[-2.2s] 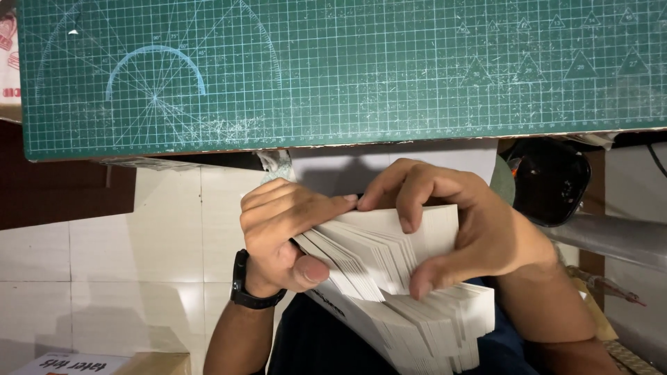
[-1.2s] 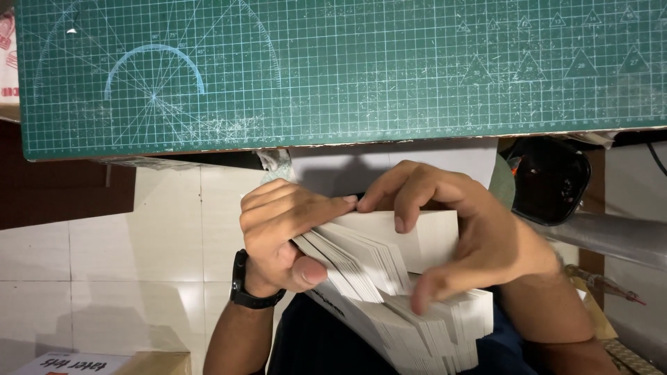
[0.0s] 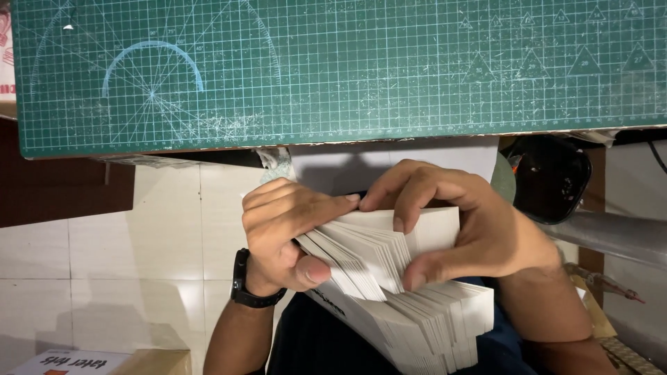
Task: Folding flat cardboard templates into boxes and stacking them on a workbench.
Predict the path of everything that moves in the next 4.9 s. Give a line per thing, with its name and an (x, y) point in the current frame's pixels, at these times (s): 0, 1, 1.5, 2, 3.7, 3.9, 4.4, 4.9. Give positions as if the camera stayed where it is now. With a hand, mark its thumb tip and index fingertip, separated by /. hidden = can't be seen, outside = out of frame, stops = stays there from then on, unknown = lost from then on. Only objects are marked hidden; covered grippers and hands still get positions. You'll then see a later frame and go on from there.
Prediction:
thick bundle of white cardboard box templates: (392, 286) (392, 283) (394, 284) (393, 282) (299, 271) (331, 263) (385, 262) (547, 136)
left hand: (320, 275)/(350, 205) (315, 274)/(350, 203) (323, 273)/(354, 203) (320, 275)/(353, 204) (215, 251)/(242, 246) (279, 208)/(295, 200) (374, 227)/(358, 195) (393, 128)/(388, 93)
right hand: (409, 284)/(404, 236) (412, 274)/(407, 229) (416, 292)/(407, 235) (407, 282)/(409, 236) outside outside (387, 267)/(361, 206) outside

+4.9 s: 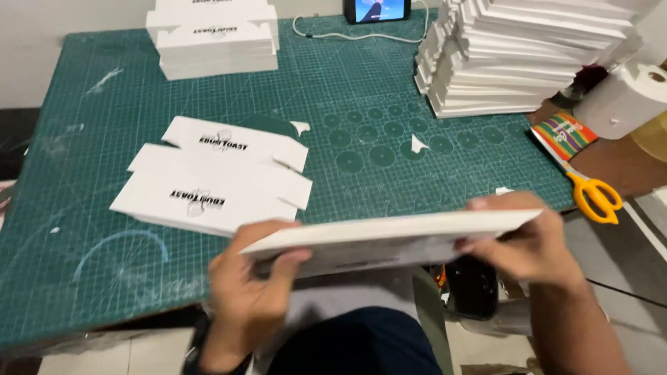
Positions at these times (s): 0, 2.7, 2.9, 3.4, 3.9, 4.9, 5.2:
thick bundle of white cardboard box templates: (388, 242) (408, 198) (413, 187) (458, 184) (445, 154) (442, 141) (446, 137)
left hand: (301, 252)/(295, 233) (364, 184)/(366, 193) (329, 161)/(371, 186) (403, 210)/(390, 210) (363, 168)/(348, 133) (361, 173)/(344, 134) (385, 151)/(351, 111)
right hand: (468, 250)/(477, 208) (537, 196)/(560, 124) (401, 257)/(384, 241) (504, 173)/(552, 113) (481, 169)/(499, 151) (522, 129)/(534, 85) (522, 133)/(538, 91)

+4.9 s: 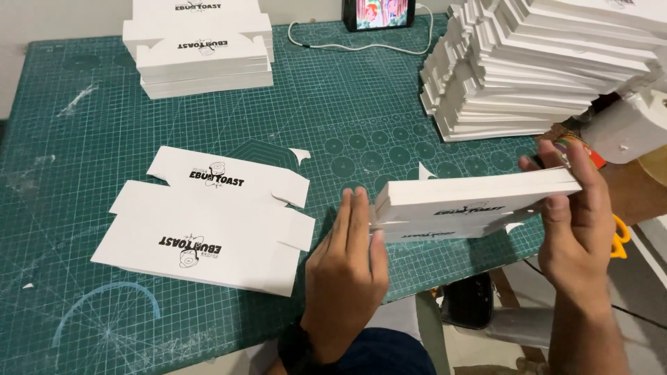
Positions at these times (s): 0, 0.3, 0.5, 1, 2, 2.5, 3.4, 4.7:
thick bundle of white cardboard box templates: (469, 205) (475, 203) (478, 203) (471, 220) outside outside outside outside
left hand: (377, 234)/(359, 193) (406, 216)/(371, 178) (403, 215)/(376, 179) (408, 190)/(398, 206) outside outside (222, 359)/(250, 367) outside
right hand: (557, 196)/(573, 149) (556, 198)/(576, 154) (553, 196)/(575, 154) (546, 216)/(563, 183) outside outside outside outside

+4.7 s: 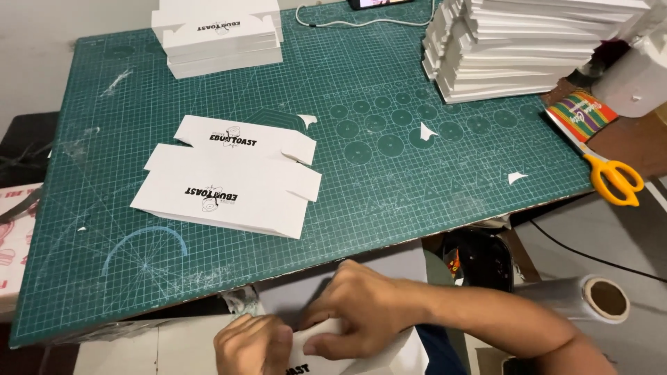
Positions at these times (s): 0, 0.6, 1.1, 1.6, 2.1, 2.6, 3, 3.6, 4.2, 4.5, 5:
thick bundle of white cardboard box templates: (339, 352) (337, 357) (332, 353) (327, 346) (328, 347) (320, 372) outside (315, 366) stops
left hand: (283, 327)/(281, 352) (296, 315)/(289, 334) (302, 330)/(287, 333) (295, 331)/(281, 332) (305, 322)/(286, 320) (282, 344)/(280, 337) (268, 359)/(278, 343) (271, 359)/(285, 324) stops
right hand: (307, 349)/(296, 334) (306, 331)/(327, 331) (305, 332)/(320, 319) (323, 335)/(297, 307) (321, 336)/(310, 316) (345, 345)/(307, 316) (338, 354)/(304, 327) (348, 357)/(338, 317) (341, 342)/(338, 313) (340, 325)/(324, 290) (343, 349)/(336, 315)

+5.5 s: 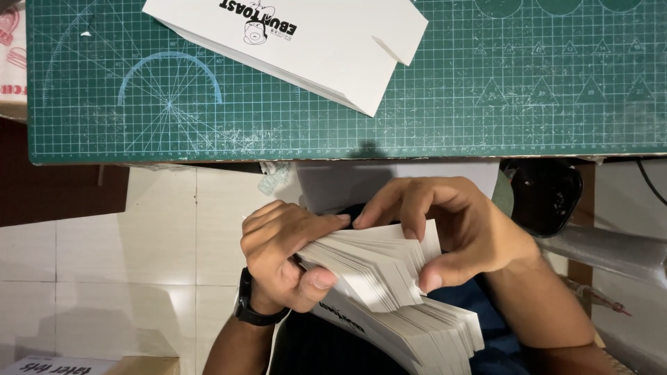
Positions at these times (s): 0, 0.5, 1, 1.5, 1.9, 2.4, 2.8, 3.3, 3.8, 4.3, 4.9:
thick bundle of white cardboard box templates: (384, 294) (384, 291) (386, 291) (388, 290) (395, 271) (394, 294) (397, 293) stops
left hand: (325, 274)/(341, 225) (329, 274)/(343, 221) (328, 277)/(343, 220) (328, 275)/(343, 221) (337, 262)/(355, 214) (340, 283)/(358, 223) (332, 288)/(354, 225) (332, 286)/(352, 226) (333, 286)/(357, 224) stops
right hand: (424, 281)/(418, 241) (421, 259)/(408, 243) (422, 287)/(422, 240) (424, 281)/(420, 238) (423, 255)/(419, 237) (431, 297)/(427, 238) (432, 295)/(427, 239) (418, 262)/(408, 226) (427, 294)/(423, 240) (422, 280)/(418, 235) (427, 295)/(422, 248)

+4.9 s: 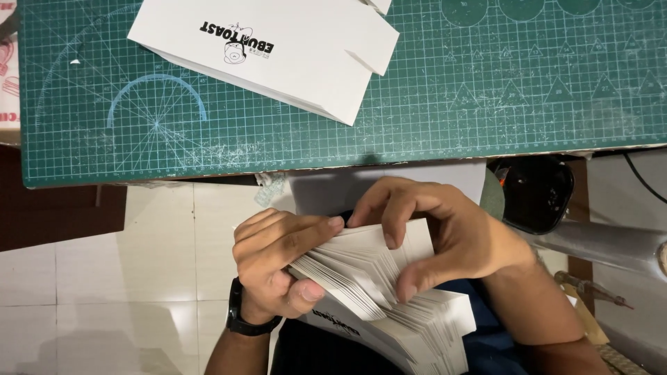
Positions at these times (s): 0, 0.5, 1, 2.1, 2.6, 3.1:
left hand: (310, 287)/(337, 228) (311, 288)/(335, 228) (316, 285)/(338, 227) (320, 286)/(340, 221) (319, 284)/(338, 220) (325, 286)/(342, 221)
right hand: (403, 293)/(398, 248) (394, 265)/(395, 219) (395, 311)/(398, 252) (389, 313)/(391, 256) (389, 303)/(389, 257) (396, 317)/(391, 260)

